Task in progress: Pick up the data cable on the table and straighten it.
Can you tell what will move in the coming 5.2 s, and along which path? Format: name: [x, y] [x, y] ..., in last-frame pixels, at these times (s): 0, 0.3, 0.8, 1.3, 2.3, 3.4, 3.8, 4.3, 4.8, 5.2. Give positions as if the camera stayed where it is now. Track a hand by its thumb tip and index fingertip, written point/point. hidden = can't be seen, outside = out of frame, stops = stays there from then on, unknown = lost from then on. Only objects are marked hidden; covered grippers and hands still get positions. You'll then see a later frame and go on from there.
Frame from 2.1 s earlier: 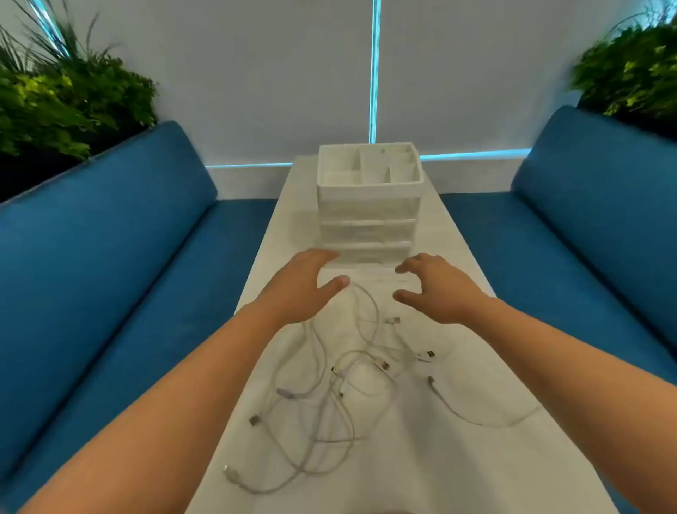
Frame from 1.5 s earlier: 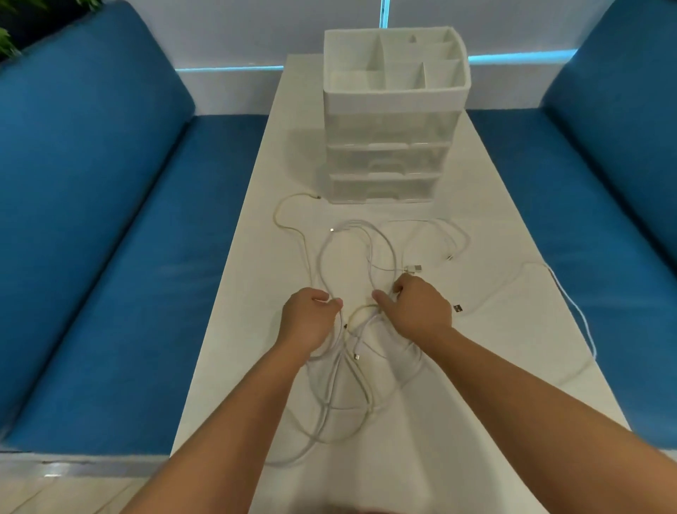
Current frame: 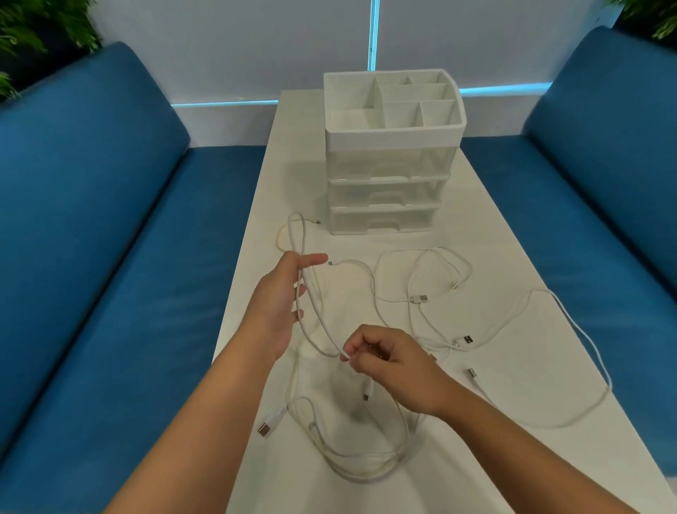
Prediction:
bunch of white data cables: [338, 355] [344, 336] [348, 332] [344, 315] [344, 335] [431, 325] [417, 330] [392, 335] [420, 319] [415, 314]
left hand: [309, 259]/[332, 260] [299, 260]/[317, 260] [294, 266]/[302, 239] [295, 271]/[295, 244] [283, 268]/[303, 268] [403, 243]/[431, 256] [344, 222]/[362, 242] [319, 205]/[347, 222] [340, 212]/[379, 229] [404, 232]/[417, 235]
right hand: [352, 358]/[342, 361] [380, 334]/[380, 344] [377, 263]/[372, 291] [361, 182]/[328, 174] [362, 282]/[383, 288] [356, 174]/[354, 182] [403, 253]/[397, 245] [409, 295]/[403, 297] [418, 135]/[405, 149] [358, 168]/[363, 188]

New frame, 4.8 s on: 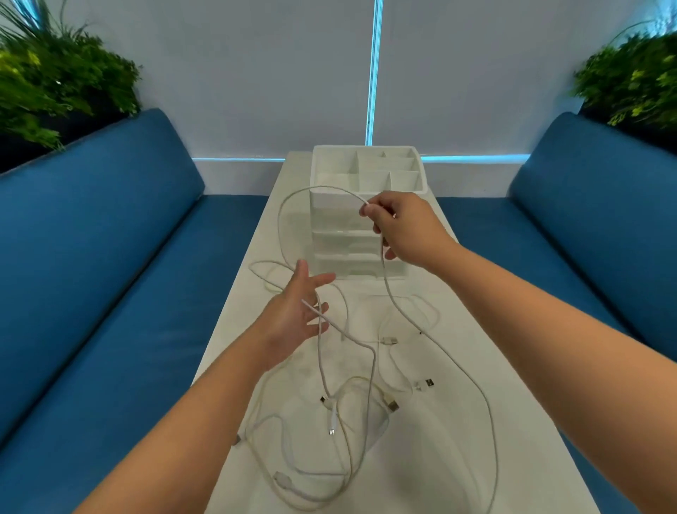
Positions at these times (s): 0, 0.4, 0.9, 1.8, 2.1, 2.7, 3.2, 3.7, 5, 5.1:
bunch of white data cables: [349, 344] [350, 341] [332, 362] [339, 359] [338, 357] [358, 363] [352, 355] [350, 355] [330, 331] [324, 335]
left hand: [304, 258]/[341, 273] [358, 277]/[371, 280] [307, 298]/[311, 332] [316, 249]/[316, 262] [314, 218]/[312, 253] [326, 235]/[364, 255] [358, 243]/[361, 242] [350, 239]/[375, 252] [381, 280]/[382, 287] [385, 290]/[386, 297]
right hand: [369, 201]/[361, 211] [323, 224]/[328, 239] [373, 273]/[372, 283] [371, 335]/[375, 336] [384, 269]/[389, 274] [356, 231]/[353, 255] [371, 227]/[363, 265] [343, 212]/[335, 225] [355, 234]/[362, 259] [329, 251]/[348, 271]

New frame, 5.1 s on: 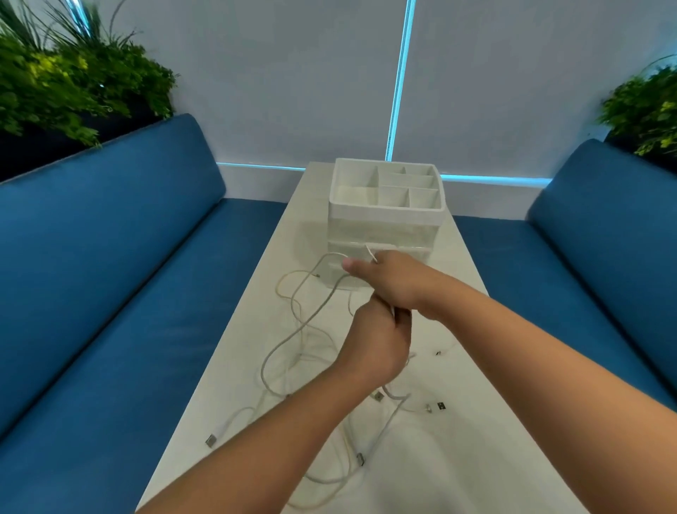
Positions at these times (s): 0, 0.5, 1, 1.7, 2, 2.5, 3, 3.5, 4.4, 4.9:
bunch of white data cables: [333, 344] [357, 360] [364, 347] [368, 352] [350, 362] [321, 390] [324, 404] [335, 381] [288, 407] [289, 383]
left hand: [397, 305]/[397, 311] [350, 238]/[406, 301] [354, 256]/[366, 250] [357, 241]/[382, 245] [343, 259]/[348, 272] [321, 276]/[336, 286] [327, 298]/[340, 309] [318, 292]/[338, 293] [286, 278]/[306, 282] [261, 278]/[271, 301]
right hand: [344, 262]/[362, 283] [363, 269]/[383, 269] [376, 223]/[371, 249] [359, 253]/[355, 251] [389, 320]/[403, 333] [410, 360]/[415, 366] [402, 366]/[406, 375] [328, 325]/[342, 335] [309, 415]/[327, 425] [356, 265]/[342, 275]

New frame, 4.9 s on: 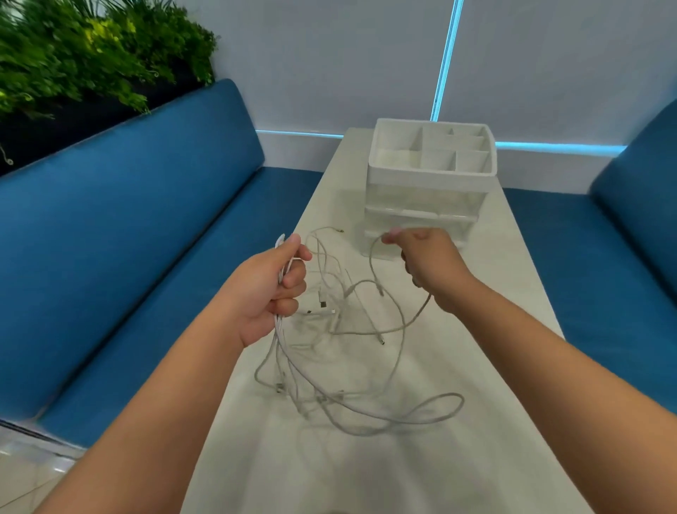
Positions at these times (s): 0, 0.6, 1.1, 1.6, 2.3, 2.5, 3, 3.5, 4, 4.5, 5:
bunch of white data cables: [323, 339] [333, 333] [311, 317] [322, 311] [328, 331] [333, 325] [345, 288] [338, 290] [330, 289] [353, 265] [369, 273]
left hand: [298, 235]/[307, 258] [323, 240]/[346, 245] [306, 202]/[319, 214] [313, 174]/[336, 183] [339, 201]/[362, 215] [346, 197]/[369, 214] [358, 130]/[383, 146] [362, 100]/[391, 120] [344, 95]/[377, 117] [373, 127]/[396, 143] [400, 151]/[418, 167]
right hand: [395, 227]/[379, 238] [337, 281]/[314, 268] [378, 342]/[397, 346] [389, 331]/[399, 330] [415, 363]/[416, 367] [427, 318]/[433, 315] [478, 225]/[477, 232] [407, 347]/[409, 325] [376, 308]/[379, 324] [462, 174]/[450, 175] [508, 153]/[491, 153]

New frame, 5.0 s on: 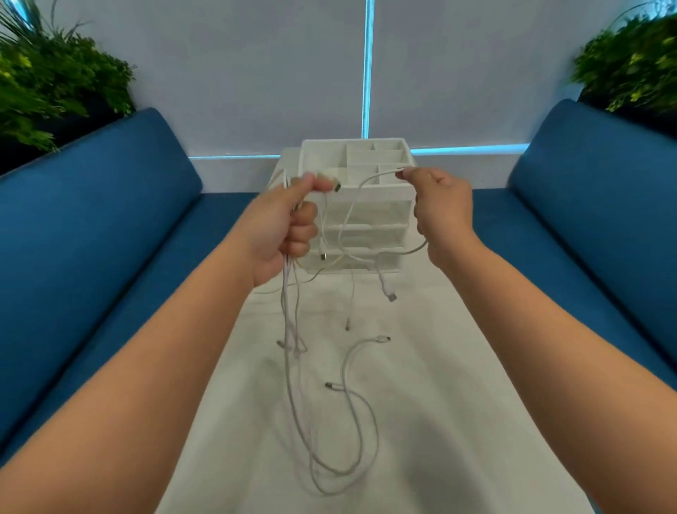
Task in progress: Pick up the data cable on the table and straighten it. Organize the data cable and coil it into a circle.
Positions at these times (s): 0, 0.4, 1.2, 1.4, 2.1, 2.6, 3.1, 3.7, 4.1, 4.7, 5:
bunch of white data cables: [301, 297] [288, 323] [317, 329] [313, 341] [324, 340] [329, 345] [329, 335] [342, 342] [349, 340] [348, 332] [348, 329]
left hand: [312, 177]/[331, 190] [293, 242]/[308, 256] [331, 242]/[337, 258] [333, 265]/[346, 279] [323, 255]/[342, 263] [316, 252]/[336, 257] [316, 270]/[342, 266] [344, 300]/[361, 323] [355, 317]/[366, 350] [347, 302]/[369, 323] [348, 306]/[370, 322]
right hand: [411, 169]/[397, 170] [440, 140]/[419, 149] [399, 168]/[381, 171] [390, 150]/[370, 153] [363, 196]/[340, 212] [357, 298]/[356, 324] [354, 302]/[341, 315] [342, 286]/[332, 309] [361, 280]/[339, 294] [344, 270]/[328, 287] [350, 264]/[333, 278]

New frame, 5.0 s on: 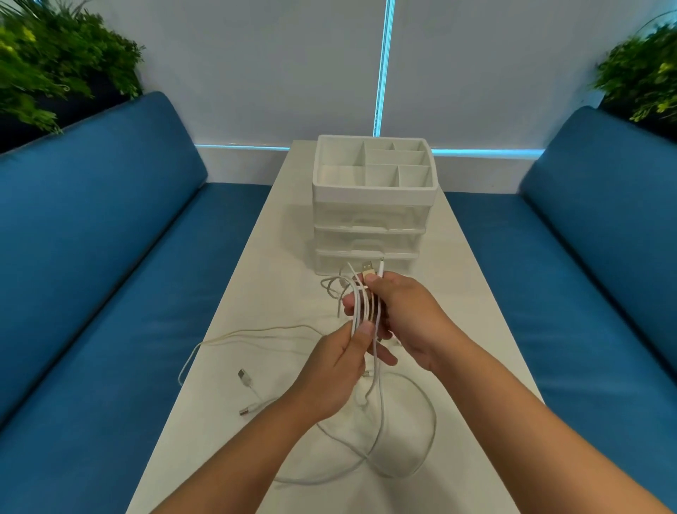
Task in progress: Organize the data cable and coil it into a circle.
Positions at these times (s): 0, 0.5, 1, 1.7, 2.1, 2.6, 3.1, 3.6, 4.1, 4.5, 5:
bunch of white data cables: [365, 344] [366, 349] [372, 343] [380, 366] [377, 356] [380, 345] [392, 348] [396, 370] [402, 366] [401, 373] [403, 373]
left hand: [367, 320]/[388, 338] [369, 325]/[388, 345] [377, 340]/[379, 356] [357, 269]/[373, 279] [356, 278]/[375, 296] [380, 325]/[389, 351] [396, 338]/[394, 357] [328, 294]/[338, 306] [312, 313]/[282, 330] [345, 317]/[330, 293] [351, 272]/[350, 287]
right hand: [370, 274]/[351, 288] [366, 283]/[354, 295] [381, 271]/[365, 279] [374, 280]/[364, 288] [391, 294]/[376, 308] [395, 259]/[371, 264] [391, 266]/[378, 274] [412, 271]/[401, 282] [421, 259]/[413, 270] [419, 265]/[411, 277] [407, 270]/[402, 283]

